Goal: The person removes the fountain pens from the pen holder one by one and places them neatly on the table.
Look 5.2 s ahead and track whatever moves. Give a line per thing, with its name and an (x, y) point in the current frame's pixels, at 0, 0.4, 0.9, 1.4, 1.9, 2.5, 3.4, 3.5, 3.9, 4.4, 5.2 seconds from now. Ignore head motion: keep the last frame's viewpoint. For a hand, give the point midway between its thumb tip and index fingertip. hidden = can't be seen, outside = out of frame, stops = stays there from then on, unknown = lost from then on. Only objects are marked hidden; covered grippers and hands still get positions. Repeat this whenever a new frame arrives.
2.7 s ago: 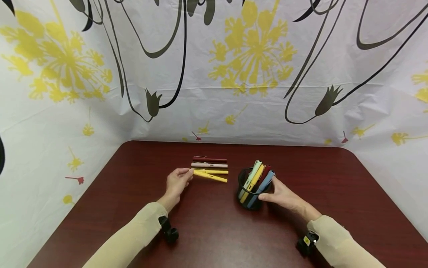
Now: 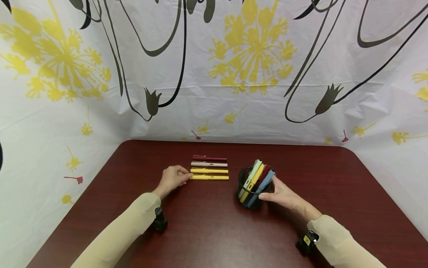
light blue fountain pen: (261, 188) (261, 188) (261, 188) (261, 189) (262, 189) (258, 187) (246, 180) (245, 178) (227, 161) (209, 177) (209, 185)
left hand: (195, 176) (217, 171) (262, 174) (277, 172) (279, 175) (273, 173) (246, 164) (241, 162) (210, 153) (193, 173) (194, 182)

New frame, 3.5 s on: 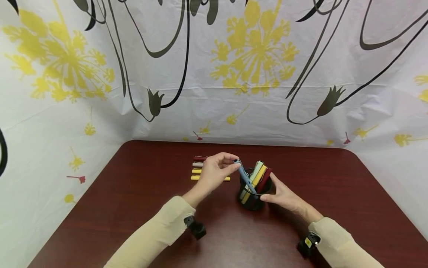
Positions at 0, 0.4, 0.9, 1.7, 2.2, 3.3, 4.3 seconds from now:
light blue fountain pen: (247, 179) (229, 162) (211, 178) (211, 186) stops
left hand: (243, 162) (212, 154) (195, 173) (196, 183) stops

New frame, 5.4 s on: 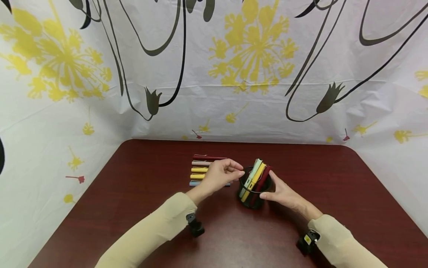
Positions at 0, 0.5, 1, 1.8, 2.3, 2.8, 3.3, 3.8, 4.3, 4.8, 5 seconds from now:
dark red fountain pen: (260, 183) (260, 183) (260, 186) (260, 186) (254, 183) (249, 181) (243, 179) (227, 173) (209, 182) (210, 191) (210, 192)
left hand: (247, 172) (270, 169) (277, 167) (274, 172) (267, 174) (257, 174) (241, 167) (209, 161) (191, 180) (194, 188) (195, 191)

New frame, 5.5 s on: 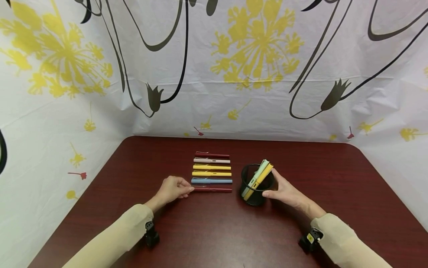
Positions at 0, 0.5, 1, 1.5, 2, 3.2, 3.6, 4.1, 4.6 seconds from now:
left hand: (196, 190) (197, 190) (197, 191) (197, 191) (196, 188) (270, 167) (275, 167) (277, 170) (277, 171)

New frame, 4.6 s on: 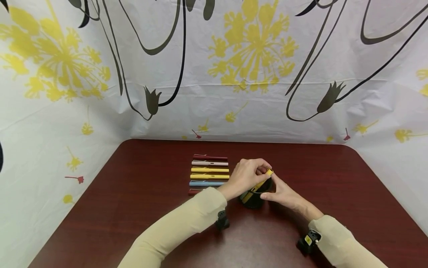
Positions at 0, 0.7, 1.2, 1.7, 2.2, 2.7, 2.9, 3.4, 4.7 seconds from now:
yellow fountain pen: (257, 186) (252, 181) (243, 169) (227, 163) (207, 180) (208, 198) stops
left hand: (275, 173) (261, 167) (234, 153) (208, 157) (189, 178) (193, 192) (193, 194) (192, 199) (193, 200)

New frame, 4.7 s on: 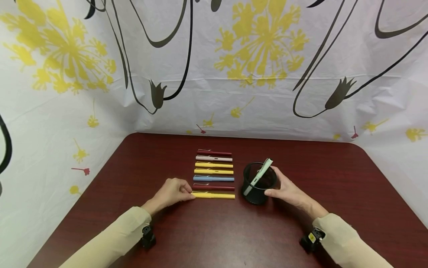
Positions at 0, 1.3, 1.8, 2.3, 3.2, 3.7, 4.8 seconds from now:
yellow fountain pen: (213, 195) (228, 196) stops
mint green fountain pen: (258, 177) (258, 177) (258, 177) (261, 181) (274, 170) (259, 181) (228, 169)
left hand: (197, 195) (256, 166) (272, 160) (278, 163) (283, 170) (275, 167) (209, 161)

